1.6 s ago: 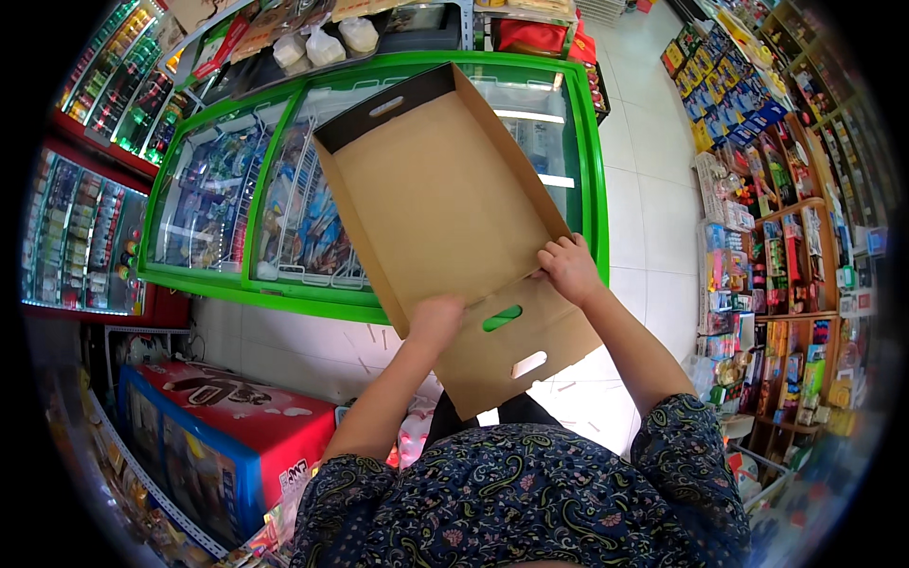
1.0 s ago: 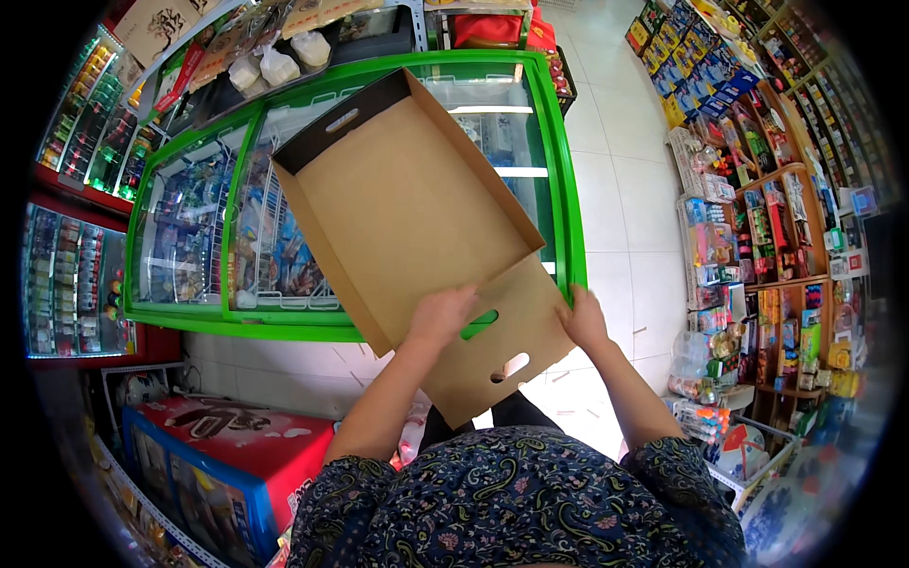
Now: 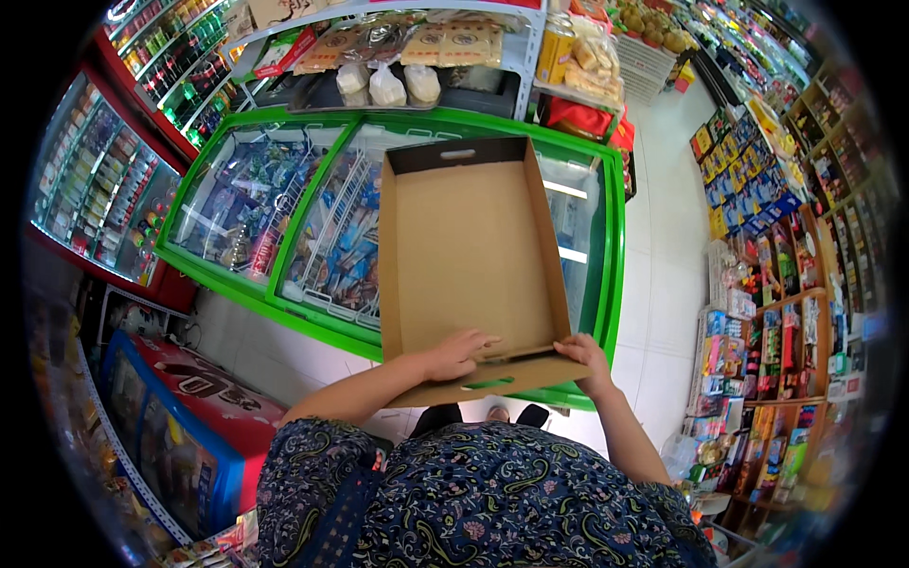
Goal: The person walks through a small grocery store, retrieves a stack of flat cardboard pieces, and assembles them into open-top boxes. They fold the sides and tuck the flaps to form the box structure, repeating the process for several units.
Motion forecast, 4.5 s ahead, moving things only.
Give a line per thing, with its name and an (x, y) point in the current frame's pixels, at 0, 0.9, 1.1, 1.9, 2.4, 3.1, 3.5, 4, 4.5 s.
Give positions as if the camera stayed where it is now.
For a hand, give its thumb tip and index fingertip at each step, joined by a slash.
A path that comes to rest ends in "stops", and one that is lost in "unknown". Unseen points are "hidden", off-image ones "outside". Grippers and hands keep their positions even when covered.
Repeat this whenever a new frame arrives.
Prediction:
black and brown cardboard box: (469, 260) (459, 244) (466, 236) (463, 239) (468, 253) (448, 255) (446, 254) (407, 259) (276, 228)
left hand: (479, 364)/(492, 350) (397, 372)/(399, 365) (399, 357)/(395, 359) (431, 365)/(435, 333) (444, 377)/(460, 363) (437, 384)/(439, 378) (438, 381)/(439, 374) (395, 367)/(368, 350) (255, 312)/(265, 306)
right hand: (564, 361)/(556, 349) (566, 357)/(570, 344) (557, 335)/(576, 330) (541, 360)/(536, 328) (544, 370)/(531, 361) (530, 377)/(522, 364) (535, 352)/(530, 329) (526, 334)/(518, 324) (417, 326)/(421, 306)

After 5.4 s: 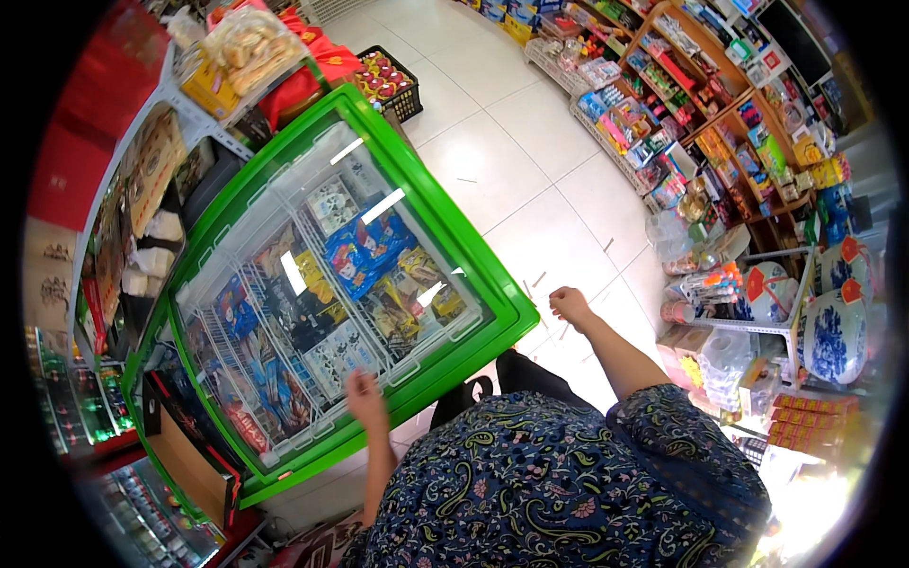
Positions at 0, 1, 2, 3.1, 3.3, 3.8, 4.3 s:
black and brown cardboard box: hidden (455, 218) (608, 213) (363, 282) (367, 298) (361, 312) (362, 324)
left hand: (366, 376)/(361, 370) (469, 365)/(466, 365) (482, 344)/(477, 344) (348, 389)/(342, 385) (342, 395)/(332, 397) (350, 371)/(321, 363) (396, 455)/(372, 425)
right hand: (550, 301)/(549, 299) (518, 301)/(515, 295) (741, 223)/(738, 215) (559, 264)/(577, 260) (537, 292)/(548, 284) (487, 358)/(497, 353) (511, 342)/(492, 329)

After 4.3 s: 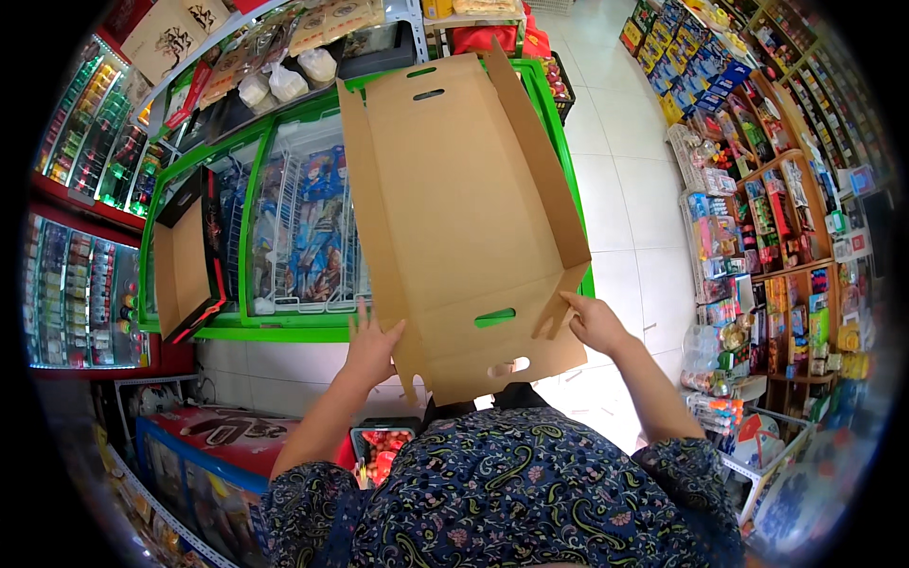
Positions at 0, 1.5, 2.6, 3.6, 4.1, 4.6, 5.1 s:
black and brown cardboard box: (462, 227) (457, 208) (455, 188) (444, 186) (448, 188) (446, 191) (442, 181)
left hand: (402, 361)/(400, 322) (503, 295)/(498, 292) (501, 299)/(504, 294) (409, 336)/(401, 331) (405, 333)/(388, 324) (393, 343)/(390, 330) (396, 327)/(385, 324)
right hand: (570, 316)/(562, 297) (544, 297)/(551, 270) (570, 287)/(559, 265) (557, 308)/(552, 301) (553, 306)/(552, 301) (555, 307)/(553, 301) (543, 282)/(569, 294)

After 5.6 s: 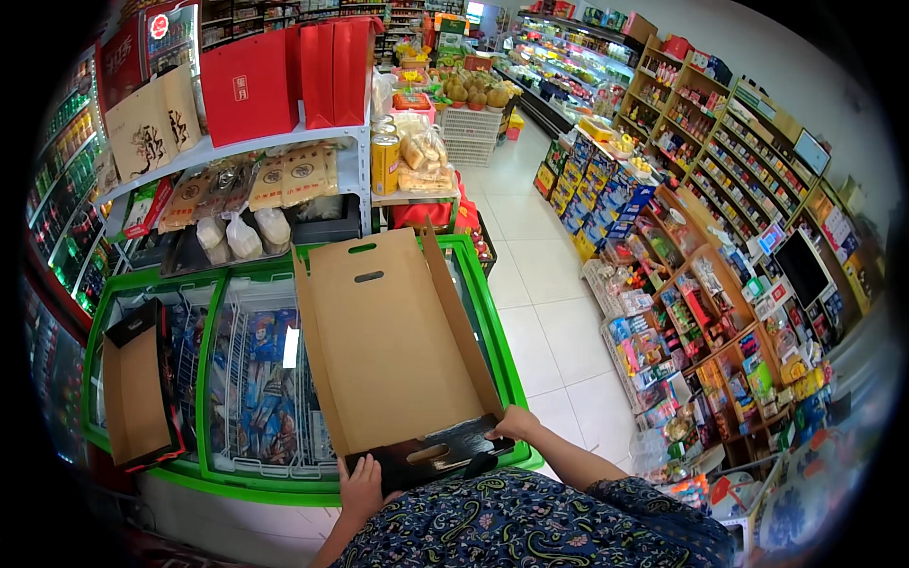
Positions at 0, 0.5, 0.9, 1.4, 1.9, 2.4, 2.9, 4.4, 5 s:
black and brown cardboard box: (393, 355) (394, 362) (395, 370) (393, 366) (393, 366) (395, 369) (398, 371) (453, 401) (442, 397)
left hand: (384, 482)/(383, 463) (393, 477)/(403, 468) (398, 484)/(405, 477) unknown
right hand: (486, 438)/(510, 437) (480, 454)/(468, 449) (482, 470)/(475, 463) (478, 474)/(468, 466) (475, 474)/(462, 467) (482, 475)/(467, 468) (487, 479)/(470, 471) (588, 424)/(567, 421) (538, 470)/(539, 453)

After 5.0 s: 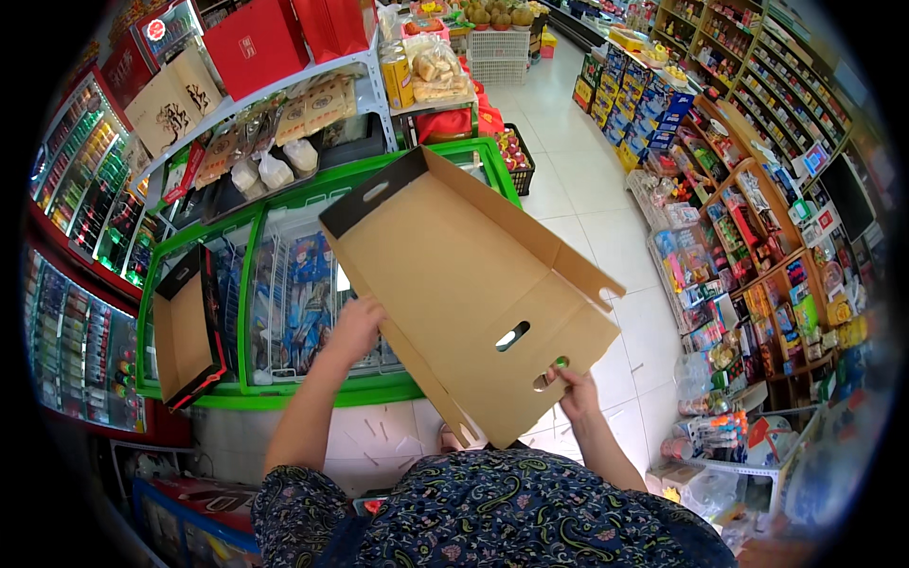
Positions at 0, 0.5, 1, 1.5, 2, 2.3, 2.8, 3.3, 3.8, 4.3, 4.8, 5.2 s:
black and brown cardboard box: (457, 284) (413, 292) (399, 290) (405, 284) (416, 282) (414, 273) (405, 259) (381, 255) (378, 249) (374, 232) (399, 254) (390, 263)
left hand: (378, 327)/(391, 314) (414, 427)/(410, 416) (427, 359)/(411, 363) (452, 359)/(453, 353) (451, 354)/(456, 349) (451, 358)/(455, 353) (450, 363)/(456, 353) (360, 388)/(358, 367) (372, 371)/(366, 364) (370, 353)/(363, 331) (412, 370)/(415, 369) (427, 382)/(428, 381)
right hand: (561, 370)/(563, 352) (566, 338)/(557, 321) (514, 334)/(518, 326) (504, 336)/(510, 331) (539, 389)/(548, 381) (544, 368)/(536, 357) (512, 334)/(504, 327) (519, 335)/(514, 331) (521, 333)/(517, 322) (495, 308)/(502, 274) (511, 359)/(499, 347) (444, 371)/(432, 367)

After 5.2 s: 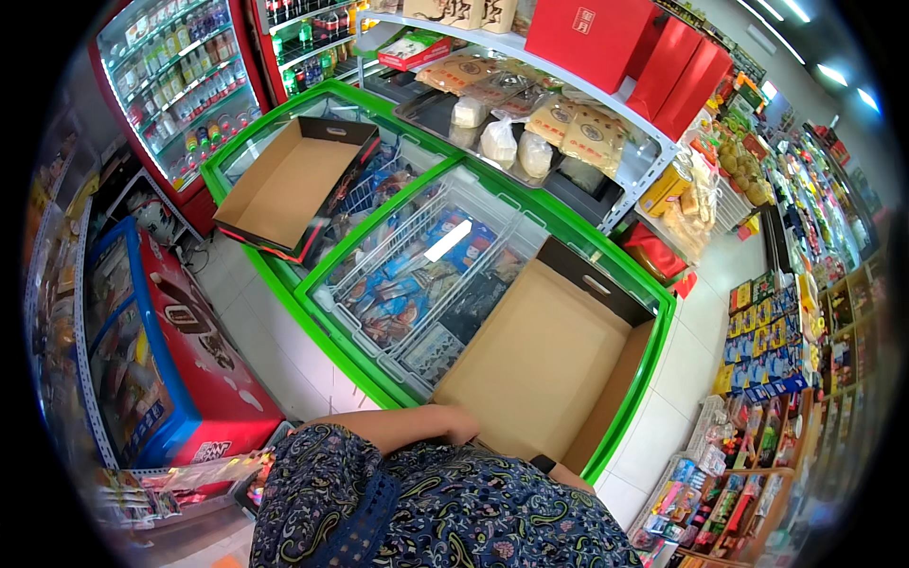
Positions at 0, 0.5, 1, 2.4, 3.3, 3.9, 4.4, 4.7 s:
black and brown cardboard box: (547, 359) (544, 359) (540, 364) (446, 270) (285, 159) (286, 169) stops
left hand: (461, 445)/(462, 442) (451, 444)/(451, 436) (445, 443)/(448, 437) (388, 411)/(403, 397) (274, 193)/(290, 203) (472, 462)/(478, 455) (506, 499)/(519, 489) (503, 499)/(517, 488)
right hand: (483, 452)/(476, 437) (536, 486)/(528, 472) (536, 497)/(529, 482) (502, 462)/(533, 420) (443, 441)/(449, 426) (541, 494)/(545, 488) (536, 534)/(536, 530) (536, 496)/(537, 495)

